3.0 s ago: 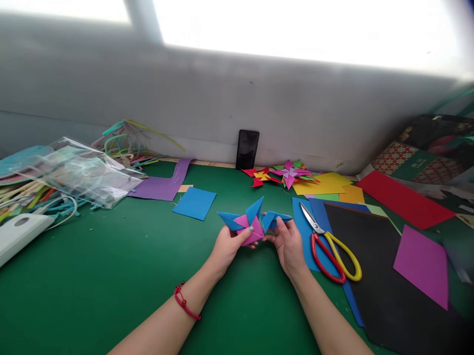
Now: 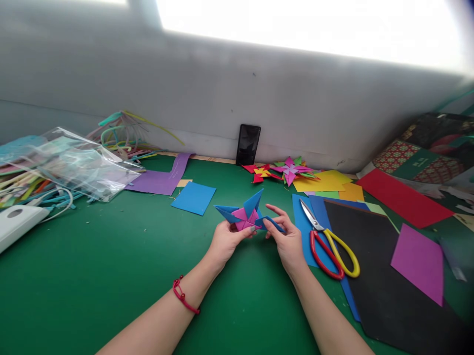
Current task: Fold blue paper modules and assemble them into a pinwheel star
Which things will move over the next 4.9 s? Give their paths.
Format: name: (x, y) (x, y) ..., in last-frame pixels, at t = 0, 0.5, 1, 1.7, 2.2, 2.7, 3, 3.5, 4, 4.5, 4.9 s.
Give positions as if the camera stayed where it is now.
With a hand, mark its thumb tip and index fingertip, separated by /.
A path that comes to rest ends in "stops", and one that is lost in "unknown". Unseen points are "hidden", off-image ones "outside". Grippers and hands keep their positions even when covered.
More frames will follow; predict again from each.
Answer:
folded blue paper module: (270, 223) (267, 225) (265, 226) (263, 228) (261, 227) (267, 219) (263, 222) (260, 228) (259, 233) (263, 234) (265, 233)
left hand: (255, 227)/(252, 219) (254, 227)/(251, 218) (255, 227)/(252, 219) (251, 224)/(248, 219) (249, 223)/(247, 218) (232, 208)/(248, 207) (244, 218)/(248, 212) (243, 218)/(242, 217) (245, 219)/(244, 218) (252, 228)/(252, 219) (253, 228)/(253, 221)
right hand: (267, 222)/(269, 228) (266, 223)/(268, 230) (270, 220)/(265, 225) (266, 223)/(262, 229) (265, 224)/(260, 228) (274, 225)/(267, 221) (278, 227)/(266, 224) (257, 232)/(255, 216) (253, 239)/(253, 227) (256, 232)/(260, 229) (260, 227)/(263, 227)

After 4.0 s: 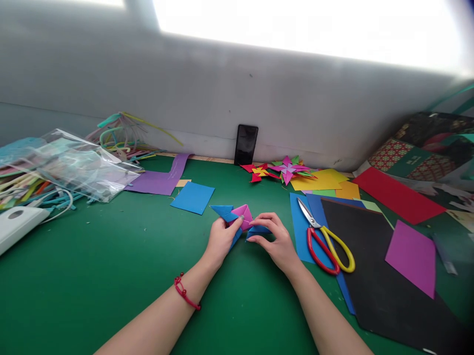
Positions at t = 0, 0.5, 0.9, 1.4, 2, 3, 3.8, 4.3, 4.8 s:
left hand: (243, 218)/(243, 216) (250, 226)/(250, 217) (251, 226)/(251, 219) (252, 225)/(252, 218) (252, 226)/(255, 215) (248, 224)/(249, 217) stops
right hand: (251, 237)/(251, 225) (254, 230)/(258, 227) (257, 225)/(261, 225) (258, 224)/(260, 222) (260, 225)/(256, 227) (261, 227)/(257, 224) (262, 228)/(255, 225) (259, 225)/(255, 225) (261, 225)/(258, 222)

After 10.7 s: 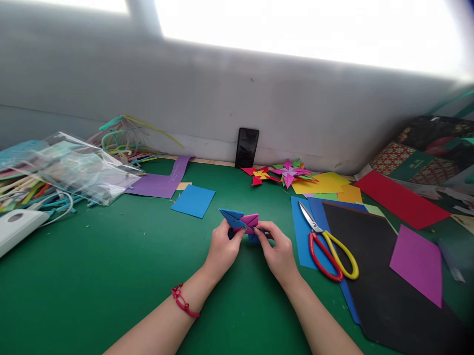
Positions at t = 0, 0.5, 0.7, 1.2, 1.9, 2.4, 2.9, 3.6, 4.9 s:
right hand: (261, 232)/(255, 229) (260, 232)/(254, 230) (260, 232)/(253, 230) (260, 232)/(253, 231) (262, 226)/(259, 221) (261, 226)/(259, 220) (258, 228)/(260, 225) (262, 225)/(256, 225) (258, 230)/(256, 234)

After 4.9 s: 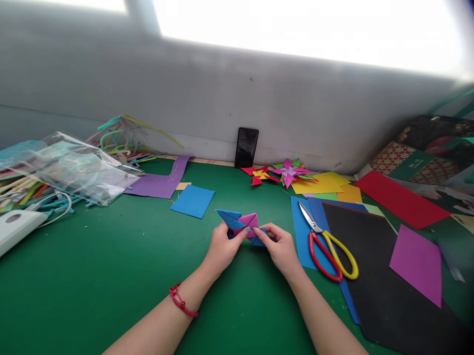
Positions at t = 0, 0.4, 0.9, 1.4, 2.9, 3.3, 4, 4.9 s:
pink and blue origami pinwheel star: (244, 224) (243, 224) (243, 220) (242, 220) (239, 218) (234, 221) (234, 222) (240, 226)
folded blue paper module: (259, 238) (259, 238) (263, 233) (260, 233) (263, 227) (260, 228) (257, 231) (258, 239)

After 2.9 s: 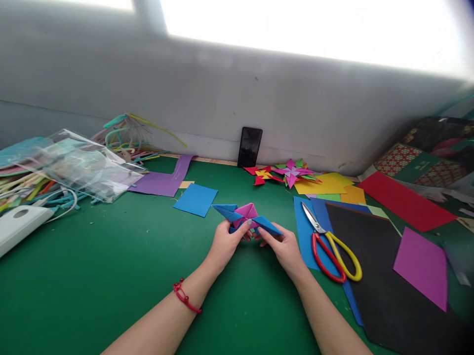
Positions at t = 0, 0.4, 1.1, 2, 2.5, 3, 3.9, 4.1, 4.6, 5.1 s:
folded blue paper module: (266, 227) (263, 228) (260, 231) (261, 239) stops
right hand: (260, 231)/(257, 231) (261, 230)/(257, 229) (265, 229)/(258, 232) (263, 230)/(259, 238) (260, 231)/(256, 236) (264, 227)/(264, 241) (261, 231)/(261, 242) (261, 230)/(260, 241) (262, 230)/(258, 239) (265, 227)/(263, 234)

